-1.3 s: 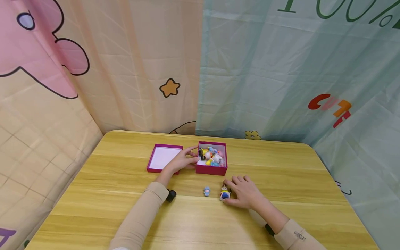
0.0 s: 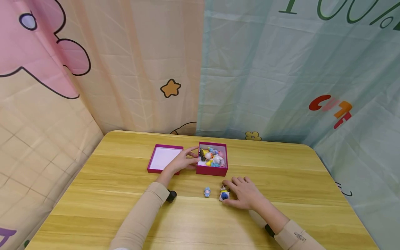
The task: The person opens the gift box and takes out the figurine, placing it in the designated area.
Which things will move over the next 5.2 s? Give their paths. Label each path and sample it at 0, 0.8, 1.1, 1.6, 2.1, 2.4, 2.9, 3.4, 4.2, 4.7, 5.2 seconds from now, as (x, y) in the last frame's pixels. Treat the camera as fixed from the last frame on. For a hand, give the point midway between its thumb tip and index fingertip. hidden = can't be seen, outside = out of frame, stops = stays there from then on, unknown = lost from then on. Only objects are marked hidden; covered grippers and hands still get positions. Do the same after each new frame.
right hand: (222, 192) (221, 161) (217, 156) (212, 153) (208, 153) (207, 154) (208, 155) (208, 156) (208, 156) (206, 154) (205, 155)

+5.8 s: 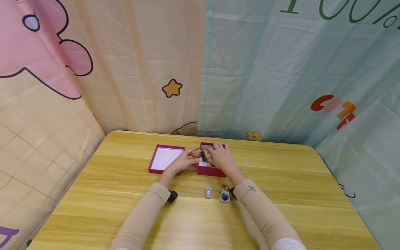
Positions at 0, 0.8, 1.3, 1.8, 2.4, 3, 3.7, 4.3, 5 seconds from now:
round cream and pink figurine: (209, 156) (211, 155) (215, 154) (217, 154) (220, 156) (221, 156) (221, 156) (221, 156) (224, 153)
right hand: (206, 155) (207, 154) (211, 153) (215, 152) (217, 154) (218, 158) (219, 158) (221, 156) (222, 153)

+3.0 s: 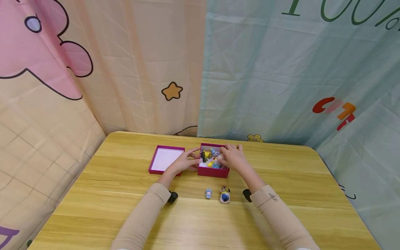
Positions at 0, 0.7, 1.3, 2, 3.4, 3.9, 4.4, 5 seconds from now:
round cream and pink figurine: (221, 157) (221, 157) (221, 157) (224, 154) (242, 173) (246, 187) (247, 193) (243, 196)
right hand: (218, 159) (219, 159) (221, 157) (222, 154) (242, 174) (246, 186) (247, 192) (244, 195)

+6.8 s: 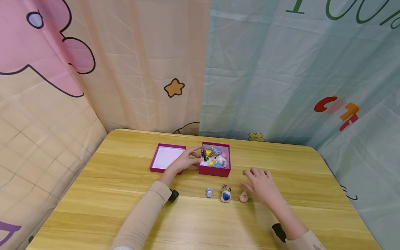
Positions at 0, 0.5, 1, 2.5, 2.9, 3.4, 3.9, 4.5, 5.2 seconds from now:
right hand: (242, 180) (237, 162) (228, 155) (220, 154) stops

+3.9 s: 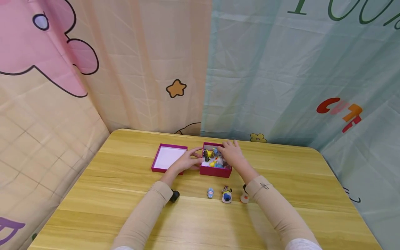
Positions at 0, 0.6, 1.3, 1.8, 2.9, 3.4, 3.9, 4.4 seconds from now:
right hand: (218, 153) (217, 153) (219, 154) (218, 160) (221, 163) (217, 158) stops

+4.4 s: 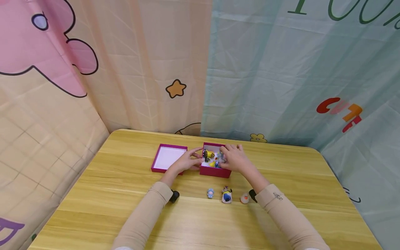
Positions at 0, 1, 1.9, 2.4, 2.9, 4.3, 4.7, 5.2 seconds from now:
gray-blue animal figurine: (223, 157) (236, 161) (253, 174) (261, 186) (263, 198) (263, 201) stops
right hand: (218, 158) (234, 160) (252, 176) (260, 187) (262, 198) (261, 202) (261, 198) (252, 173)

